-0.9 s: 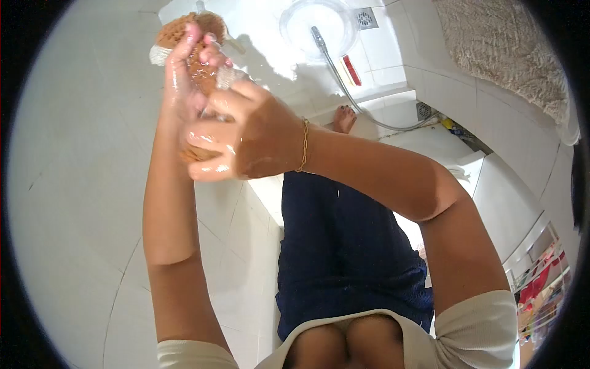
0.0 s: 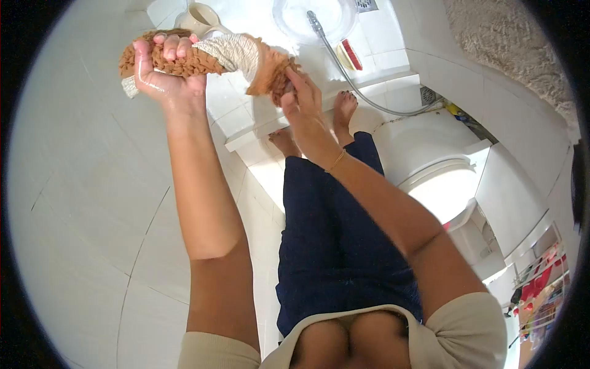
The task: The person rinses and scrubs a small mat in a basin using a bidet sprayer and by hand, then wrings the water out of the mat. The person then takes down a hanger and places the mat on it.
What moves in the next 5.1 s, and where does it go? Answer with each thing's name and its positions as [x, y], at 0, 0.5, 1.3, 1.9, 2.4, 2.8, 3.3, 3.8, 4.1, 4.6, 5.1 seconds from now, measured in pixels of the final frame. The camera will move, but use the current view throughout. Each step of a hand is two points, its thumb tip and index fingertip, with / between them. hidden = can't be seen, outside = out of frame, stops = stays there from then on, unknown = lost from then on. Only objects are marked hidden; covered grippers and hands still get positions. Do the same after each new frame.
orange chenille mat: [214, 57] [214, 83] [259, 45] [258, 54] [238, 78] [235, 49] [254, 63] [241, 71] [256, 53] [233, 93] [257, 83]
left hand: [140, 41]/[162, 43] [131, 120]/[153, 108] [277, 38]/[267, 57] [241, 93]/[237, 88] [216, 81]/[220, 57] [209, 68]/[201, 41] [216, 85]/[212, 68] [210, 44]/[223, 35] [227, 27]/[240, 14] [233, 48]/[233, 19] [243, 59]/[246, 50]
right hand: [276, 105]/[282, 76] [279, 26]/[260, 27] [243, 158]/[247, 154] outside [278, 101]/[252, 82] [307, 58]/[266, 45] outside/[242, 15] [287, 57]/[290, 45] [286, 42]/[286, 45] [237, 178]/[224, 150] [255, 117]/[252, 110]

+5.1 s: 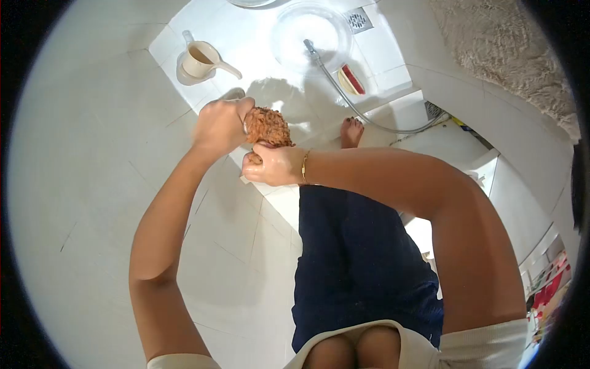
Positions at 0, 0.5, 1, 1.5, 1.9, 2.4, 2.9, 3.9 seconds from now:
orange chenille mat: [263, 129] [266, 89] [257, 6] outside stops
white plastic hanger with beige fluffy mat: [505, 57] [505, 57] [505, 57] [505, 57] [505, 57] hidden [541, 112] [413, 326]
left hand: [243, 121]/[245, 112] [257, 121]/[231, 97] [281, 88]/[245, 44] [270, 128]/[260, 112] [260, 187]/[241, 162] [280, 251]/[269, 233] [230, 263]/[226, 249] [284, 310]/[282, 296]
right hand: [261, 172]/[258, 166] [289, 95]/[306, 66] outside [327, 6]/[327, 2] unknown

